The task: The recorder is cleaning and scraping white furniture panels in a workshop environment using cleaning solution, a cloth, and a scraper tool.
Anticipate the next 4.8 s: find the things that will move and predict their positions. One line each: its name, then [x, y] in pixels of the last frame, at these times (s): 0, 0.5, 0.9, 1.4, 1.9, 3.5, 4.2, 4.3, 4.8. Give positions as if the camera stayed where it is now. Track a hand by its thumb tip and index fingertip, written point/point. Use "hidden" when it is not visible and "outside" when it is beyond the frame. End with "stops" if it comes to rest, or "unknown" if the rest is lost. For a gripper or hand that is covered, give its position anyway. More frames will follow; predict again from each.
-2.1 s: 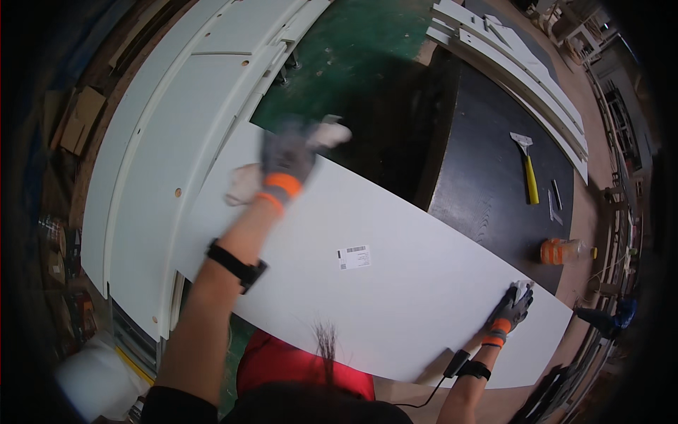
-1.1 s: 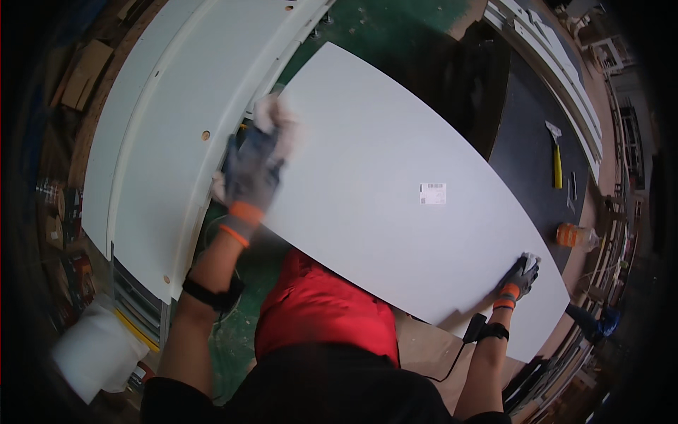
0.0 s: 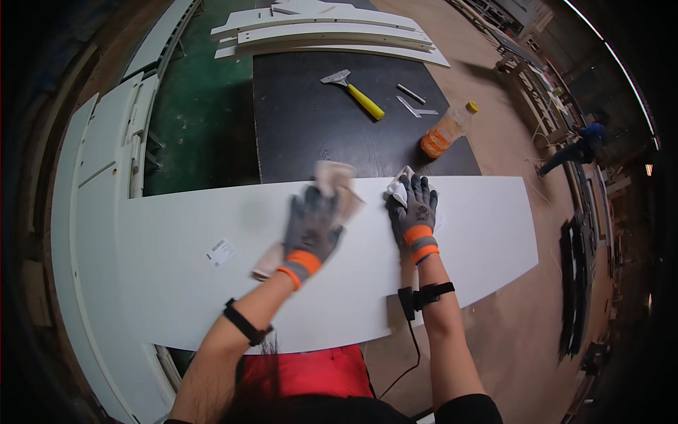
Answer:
beige cloth: [328, 201] [405, 164] [400, 143] stops
white stained cleaning cloth: [404, 187] [504, 213] [482, 202] [482, 203] [478, 202] hidden hidden hidden [429, 222]
yellow-handled scraper: [355, 94] [355, 94] [355, 94] [345, 90] [308, 96] [165, 219] [179, 212] [190, 209] [242, 209]
left hand: [338, 228]/[335, 192] [404, 164]/[419, 148] [405, 108]/[404, 92] [363, 100]/[347, 87] [309, 113]/[298, 96] [142, 232]/[158, 212] [150, 219]/[169, 205] [162, 215]/[179, 205] [214, 214]/[232, 202]
right hand: [396, 205]/[407, 176] [519, 206]/[509, 194] [505, 204]/[492, 185] [499, 201]/[488, 182] [470, 197]/[478, 183] unknown

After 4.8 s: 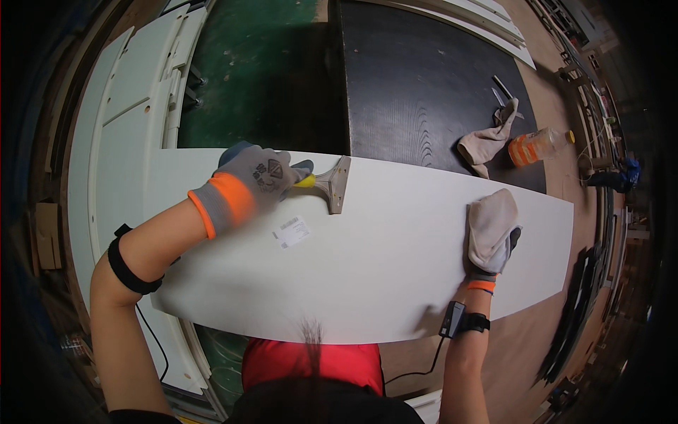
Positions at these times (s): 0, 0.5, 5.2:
yellow-handled scraper: [312, 182] [301, 186] [427, 80]
left hand: [278, 185]/[300, 171] [268, 188]/[285, 171] [471, 126]/[475, 100]
right hand: [517, 230]/[504, 207] [513, 226]/[497, 202] [509, 228]/[491, 202]

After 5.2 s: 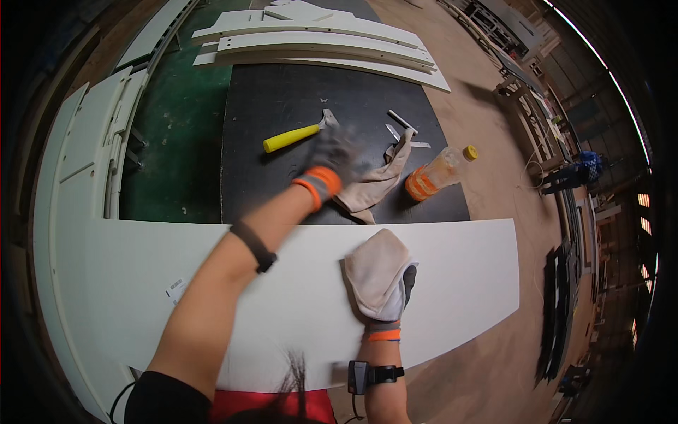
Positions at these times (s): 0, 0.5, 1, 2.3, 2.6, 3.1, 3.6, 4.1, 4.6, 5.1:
beige cloth: [376, 185] [327, 218] [203, 189] [96, 185] [331, 131] [380, 123] stops
white stained cleaning cloth: [377, 272] [416, 283] [409, 272] [379, 261] [391, 256] [442, 239] [449, 253] [420, 251] [449, 253] [321, 236]
plastic bottle with yellow cap and orange label: [438, 175] [438, 175] [438, 175] [438, 175] [438, 175] [426, 156] [453, 191] [443, 179] [345, 159] [358, 148]
left hand: [358, 169]/[360, 140] [355, 264]/[344, 238] [202, 226]/[197, 198] [99, 205]/[99, 188] [336, 132]/[314, 100] [417, 163]/[409, 140] [416, 192]/[437, 193] [406, 180]/[431, 182] [336, 174]/[327, 134] [345, 168]/[326, 122]
right hand: [415, 267]/[389, 244] [406, 267]/[417, 256] [403, 263]/[422, 244] [413, 249]/[397, 231] [422, 259]/[402, 235] [467, 249]/[452, 222] [436, 244]/[450, 228] [453, 249]/[427, 225] [476, 250]/[459, 231] [297, 258]/[306, 219]

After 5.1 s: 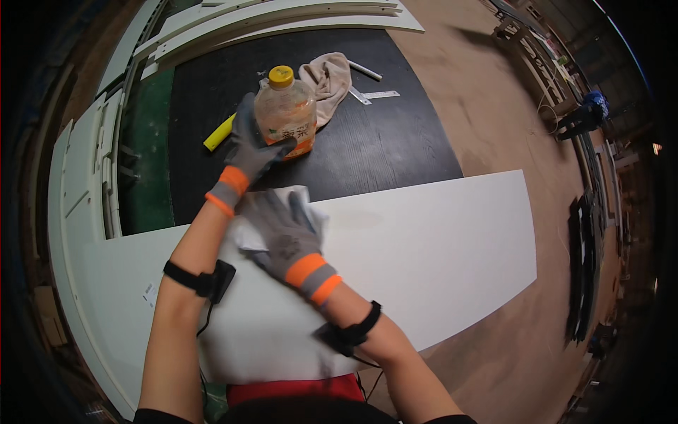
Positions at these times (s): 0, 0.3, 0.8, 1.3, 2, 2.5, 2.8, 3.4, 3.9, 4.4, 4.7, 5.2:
large white panel with barcode label: [307, 288] [307, 288] [307, 288] [307, 288] [241, 289] [246, 294] [249, 287] [328, 291] [284, 272] [287, 266] [274, 261] [274, 263]
white stained cleaning cloth: [275, 219] [446, 191] [428, 190] [175, 237] [308, 208] [108, 229] [164, 216] [110, 235] [92, 235] [93, 228] [115, 323] [137, 353]
left hand: [290, 139]/[259, 94] [136, 242]/[108, 224] [132, 291]/[108, 273] [103, 340]/[99, 338] [110, 325]/[123, 326] [110, 322]/[125, 322] [118, 333]/[126, 326] [166, 346]/[155, 327] [124, 338]/[127, 327] [114, 329]/[131, 326] [121, 329]/[126, 323] [107, 310]/[130, 319]
right hand: [251, 247]/[257, 203] [430, 191]/[451, 172] [415, 195]/[425, 176] [153, 258]/[158, 219] [292, 212]/[311, 193] [93, 247]/[93, 221] [158, 226]/[164, 205] [104, 254]/[101, 226] [92, 249]/[86, 225] [92, 237]/[87, 214] [120, 337]/[105, 315] [145, 373]/[122, 347]

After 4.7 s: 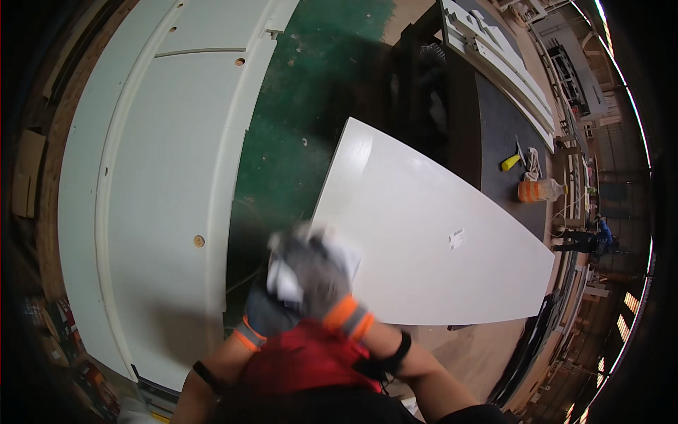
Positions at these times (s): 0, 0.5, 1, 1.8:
large white panel with barcode label: [450, 244] [449, 243] [415, 238] [402, 248]
white stained cleaning cloth: [307, 265] [338, 312] [469, 306] [474, 299]
left hand: [268, 269]/[301, 265] [274, 238]/[316, 261] [294, 227]/[318, 239] [292, 212]/[309, 221]
right hand: [298, 287]/[284, 248] [322, 340]/[306, 304] [464, 305]/[475, 299] [461, 296]/[480, 288]

